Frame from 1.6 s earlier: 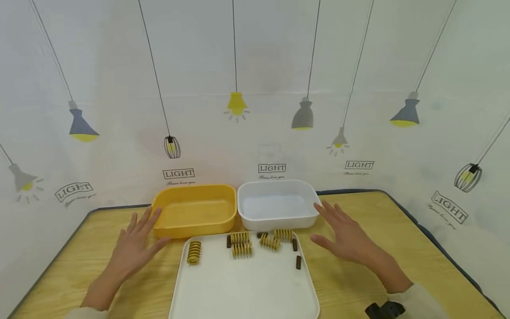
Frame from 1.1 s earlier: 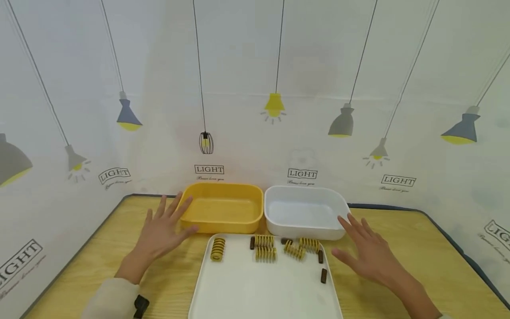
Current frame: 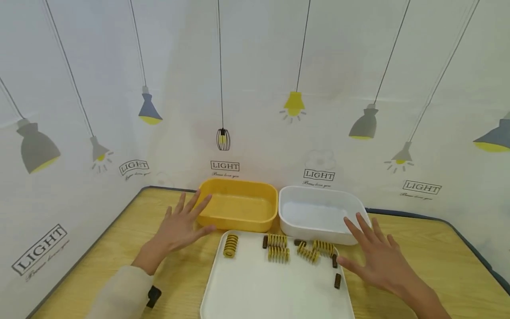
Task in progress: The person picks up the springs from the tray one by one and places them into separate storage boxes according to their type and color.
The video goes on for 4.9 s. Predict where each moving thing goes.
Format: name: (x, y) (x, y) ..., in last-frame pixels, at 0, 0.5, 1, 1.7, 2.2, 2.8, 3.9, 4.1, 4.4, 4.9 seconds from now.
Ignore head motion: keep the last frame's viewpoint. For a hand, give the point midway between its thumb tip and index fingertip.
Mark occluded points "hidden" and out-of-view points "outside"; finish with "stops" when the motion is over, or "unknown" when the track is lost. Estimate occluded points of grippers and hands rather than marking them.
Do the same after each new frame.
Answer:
yellow coil spring: (308, 253) (308, 253) (308, 253) (306, 255) (308, 260) (308, 262) (301, 246) (298, 240) (290, 231) (271, 218)
left hand: (214, 210) (202, 195) (198, 195) (203, 200) stops
right hand: (339, 236) (323, 237) (314, 245) (307, 252) (308, 257) (306, 259) (298, 244) (297, 237) (288, 228) (271, 217)

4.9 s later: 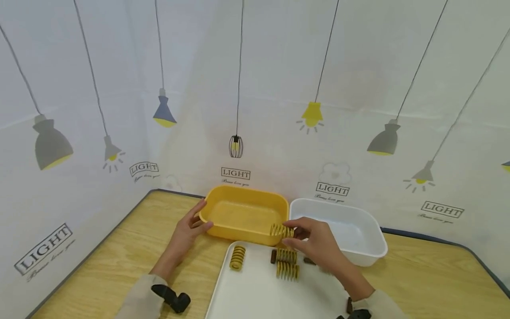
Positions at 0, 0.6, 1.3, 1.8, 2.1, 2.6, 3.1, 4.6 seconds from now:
yellow coil spring: (282, 231) (269, 217) (248, 212) (238, 212) (237, 213) (240, 215) (241, 221) (245, 205)
right hand: (282, 230) (270, 216) (248, 210) (239, 210) (238, 211) (241, 212) (242, 216) (254, 201)

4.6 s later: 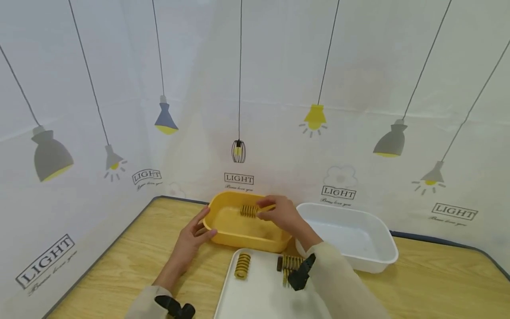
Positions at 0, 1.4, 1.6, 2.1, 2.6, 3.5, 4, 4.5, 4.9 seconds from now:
yellow coil spring: (242, 266) (242, 266) (242, 266) (242, 266) (240, 267) (245, 274) (242, 277) (239, 277) (242, 255)
right hand: (258, 207) (268, 242) (257, 250) (242, 259) (239, 262) (244, 269) (242, 273) (239, 272) (241, 253)

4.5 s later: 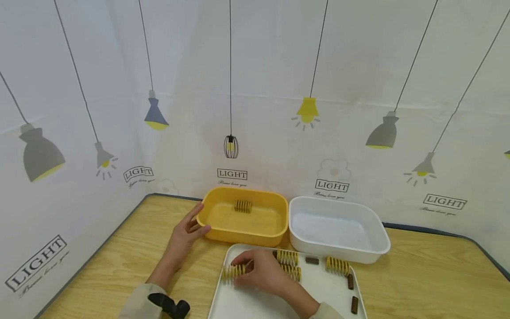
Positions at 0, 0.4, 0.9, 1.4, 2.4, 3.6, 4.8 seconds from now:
yellow coil spring: (233, 272) (236, 251) (231, 230) (227, 222) (226, 218) (223, 221) (223, 222)
right hand: (234, 268) (235, 249) (232, 228) (228, 219) (228, 216) (227, 218) (252, 208)

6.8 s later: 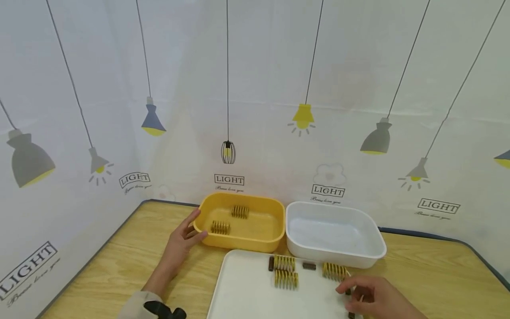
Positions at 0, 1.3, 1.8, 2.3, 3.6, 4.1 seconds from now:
small dark brown spring: (351, 312) (347, 308) (342, 306) (342, 306) (339, 276) (337, 256)
right hand: (339, 290) (341, 297) (338, 297) (338, 299) (335, 269) (335, 253)

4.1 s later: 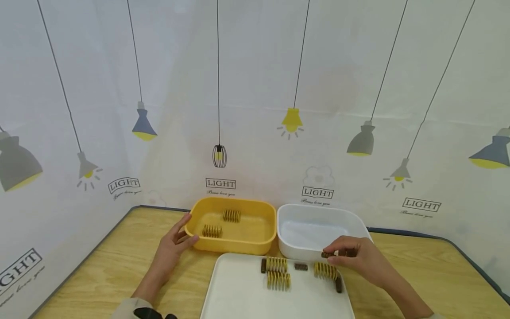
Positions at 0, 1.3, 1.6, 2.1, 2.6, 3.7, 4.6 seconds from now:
small dark brown spring: (328, 254) (309, 228) (308, 228) (303, 227) (303, 231) (304, 224) (304, 224)
right hand: (325, 252) (306, 227) (305, 226) (300, 226) (301, 230) (312, 214) (336, 259)

